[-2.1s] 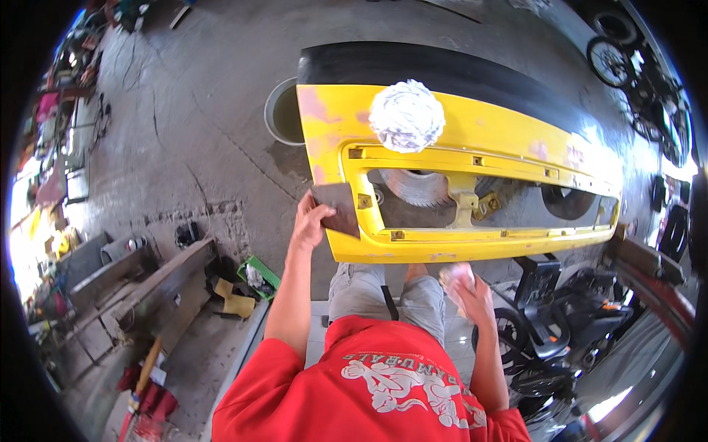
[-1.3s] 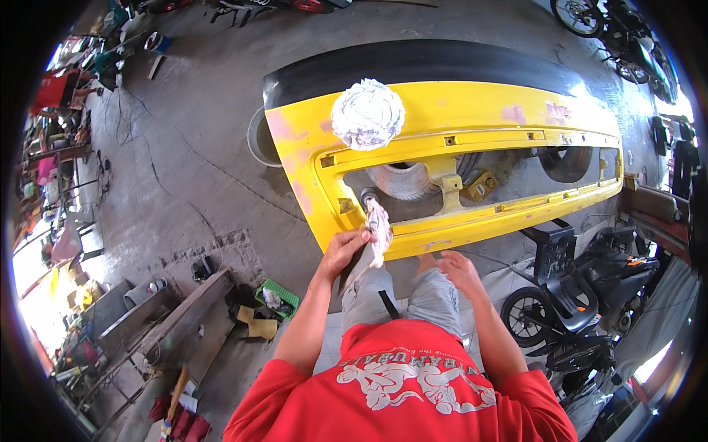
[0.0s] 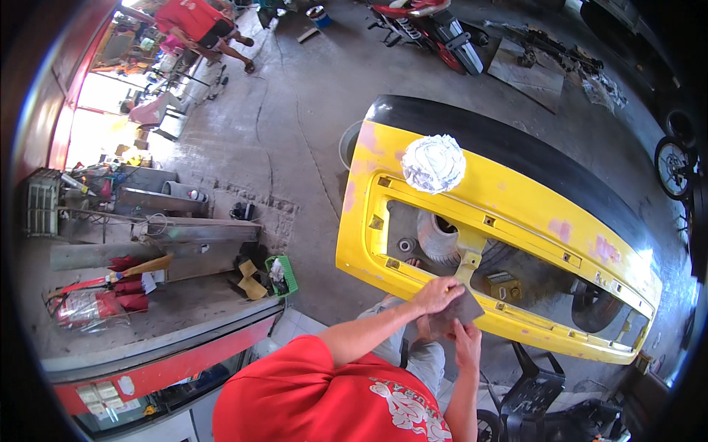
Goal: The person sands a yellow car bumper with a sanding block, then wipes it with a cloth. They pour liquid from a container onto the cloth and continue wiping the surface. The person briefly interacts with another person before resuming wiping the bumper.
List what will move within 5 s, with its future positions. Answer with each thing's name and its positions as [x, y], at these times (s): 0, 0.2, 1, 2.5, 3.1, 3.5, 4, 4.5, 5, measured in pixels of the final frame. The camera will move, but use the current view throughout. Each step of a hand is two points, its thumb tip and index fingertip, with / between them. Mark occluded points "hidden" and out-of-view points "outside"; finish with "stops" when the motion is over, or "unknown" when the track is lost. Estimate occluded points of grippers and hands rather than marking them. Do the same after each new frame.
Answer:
dark gray sandpaper sheet: [457, 312] [462, 280] [489, 202] stops
round white cloth pad: [434, 164] [434, 164] [458, 214] [484, 389] [465, 363] [435, 332] [360, 205] [346, 259] [352, 136]
gold metal thinner can: hidden hidden hidden [469, 344] [337, 352] [280, 324] [233, 288] [217, 183] [241, 81]
left hand: [463, 289]/[458, 289] [473, 252]/[471, 245] [443, 208]/[448, 210] [453, 352]/[467, 328] [339, 372]/[319, 342] [284, 343]/[259, 317] [241, 297]/[220, 284] [218, 198]/[205, 180] [235, 99]/[237, 76]
right hand: [457, 320]/[452, 319] [463, 290]/[459, 294] [484, 254]/[495, 237] [493, 382]/[492, 381] [468, 358]/[478, 352] [438, 323]/[453, 317] [361, 191]/[377, 195] [343, 254]/[357, 263] [358, 125]/[374, 137]

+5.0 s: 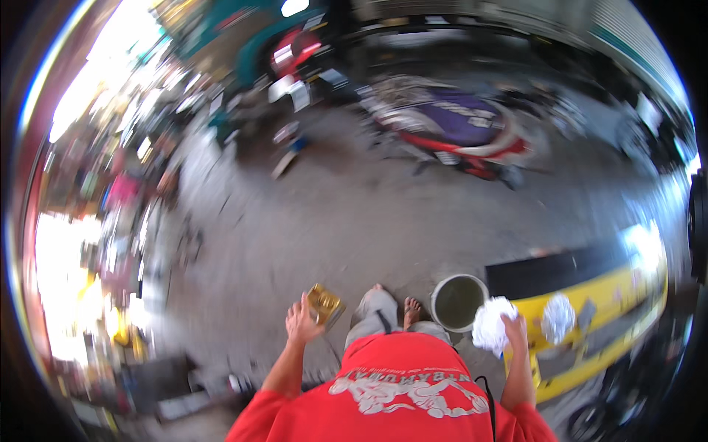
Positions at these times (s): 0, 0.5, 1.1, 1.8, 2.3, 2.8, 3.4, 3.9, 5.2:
round white cloth pad: [493, 325] [434, 372] [469, 331] [575, 261] [611, 238] [626, 221] [608, 177] [615, 185] [597, 197]
gold metal thinner can: [322, 305] [419, 232] [552, 195] [589, 158] [618, 171] [634, 192] [619, 208] [620, 204] [602, 177]
left hand: [322, 327]/[303, 293] [389, 237]/[420, 212] [524, 188]/[557, 186] [567, 154]/[587, 157] [603, 163]/[615, 169] [623, 191]/[631, 191] [609, 202]/[618, 209] [622, 185]/[617, 192] [600, 202]/[594, 199]
right hand: [502, 317]/[511, 316] [442, 371]/[443, 374] [476, 340]/[473, 340] [586, 270]/[583, 274] [617, 243]/[612, 246] [629, 223]/[624, 229] [609, 174]/[608, 178] [615, 187]/[610, 192] [602, 176]/[593, 193]

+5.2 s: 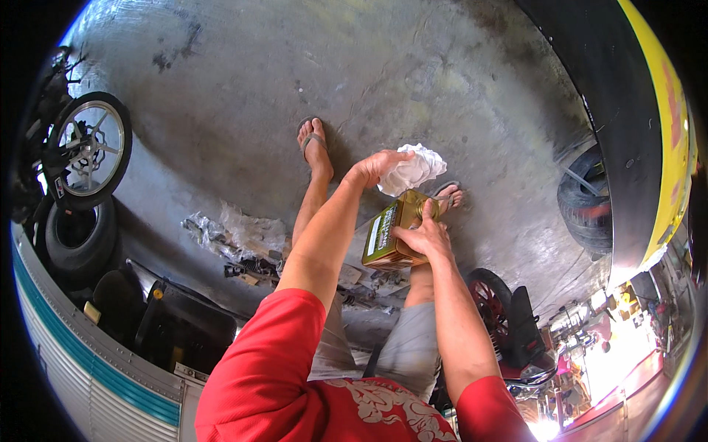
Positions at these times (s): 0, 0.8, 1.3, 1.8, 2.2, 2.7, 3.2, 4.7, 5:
round white cloth pad: [413, 169] [415, 176] [416, 178] [418, 176] [408, 182] [409, 179] [409, 166] [404, 131] [387, 85]
gold metal thinner can: [398, 232] [388, 249] [389, 247] [392, 244] [391, 241] [392, 239] [391, 238] [413, 195] [440, 139]
left hand: [413, 151]/[417, 166] [413, 157]/[420, 171] [418, 161]/[419, 170] [415, 147]/[422, 166] [415, 162]/[420, 170] [416, 151]/[425, 170] [401, 131]/[419, 148] [374, 99]/[410, 112] [336, 65]/[381, 57]
right hand: [392, 231]/[433, 200] [382, 248]/[420, 225] [384, 249]/[420, 224] [389, 245]/[426, 219] [390, 240]/[426, 217] [388, 240]/[426, 217] [384, 239]/[422, 214] [400, 209]/[441, 168] [427, 164]/[467, 129]

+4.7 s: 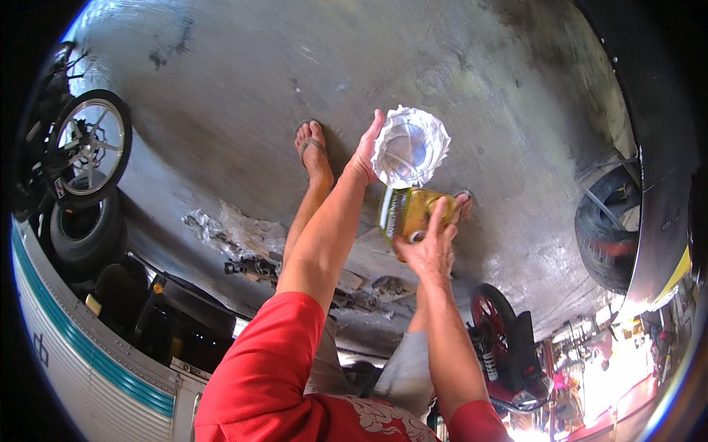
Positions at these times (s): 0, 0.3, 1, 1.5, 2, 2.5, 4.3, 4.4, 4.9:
round white cloth pad: [409, 147] [383, 98] hidden hidden hidden hidden [613, 393] [612, 395] [579, 403]
gold metal thinner can: [416, 218] [452, 154] [457, 154] [457, 154] [457, 154] [457, 154] hidden hidden hidden
left hand: [376, 108]/[419, 124] [316, 74]/[377, 61] unknown
right hand: [398, 238]/[449, 195] [434, 187]/[483, 151] [529, 245]/[567, 223] unknown

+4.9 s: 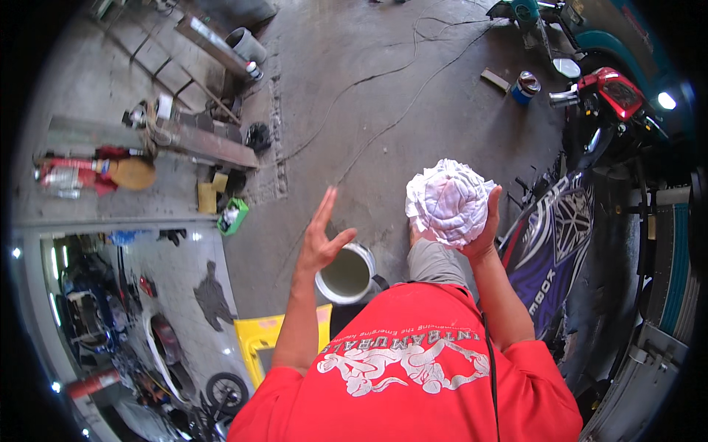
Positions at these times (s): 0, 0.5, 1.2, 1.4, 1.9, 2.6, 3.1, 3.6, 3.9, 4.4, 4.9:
round white cloth pad: [449, 203] [396, 37] outside outside outside outside outside outside outside outside outside
left hand: [355, 233]/[337, 195] [319, 148]/[315, 147] outside outside outside outside outside outside outside outside outside
right hand: [502, 180]/[453, 166] [420, 25]/[398, 23] outside outside outside outside outside outside outside outside outside

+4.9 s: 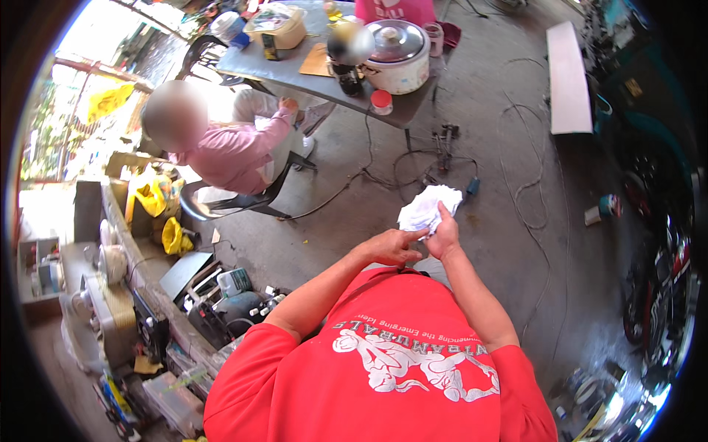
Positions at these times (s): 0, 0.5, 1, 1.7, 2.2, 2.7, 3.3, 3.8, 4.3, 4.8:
round white cloth pad: [429, 211] [406, 222] [430, 229] [508, 254] [484, 225] [442, 214] [434, 207] [445, 216] [502, 269] [554, 292]
left hand: [419, 256]/[428, 230] [388, 265]/[396, 244] [367, 254]/[368, 244] [408, 269]/[405, 257] [470, 267]/[483, 235] [410, 211]/[407, 199] [402, 259]/[415, 223] [408, 263]/[428, 234] [352, 270]/[351, 267] [419, 266]/[416, 261]
right hand: [440, 201]/[424, 199] [421, 212]/[402, 206] [451, 227]/[435, 216] [526, 254]/[512, 241] [501, 217]/[483, 208] [466, 207]/[446, 198] [448, 203]/[432, 193] [460, 212]/[444, 201] [519, 268]/[509, 256] [566, 301]/[561, 285]

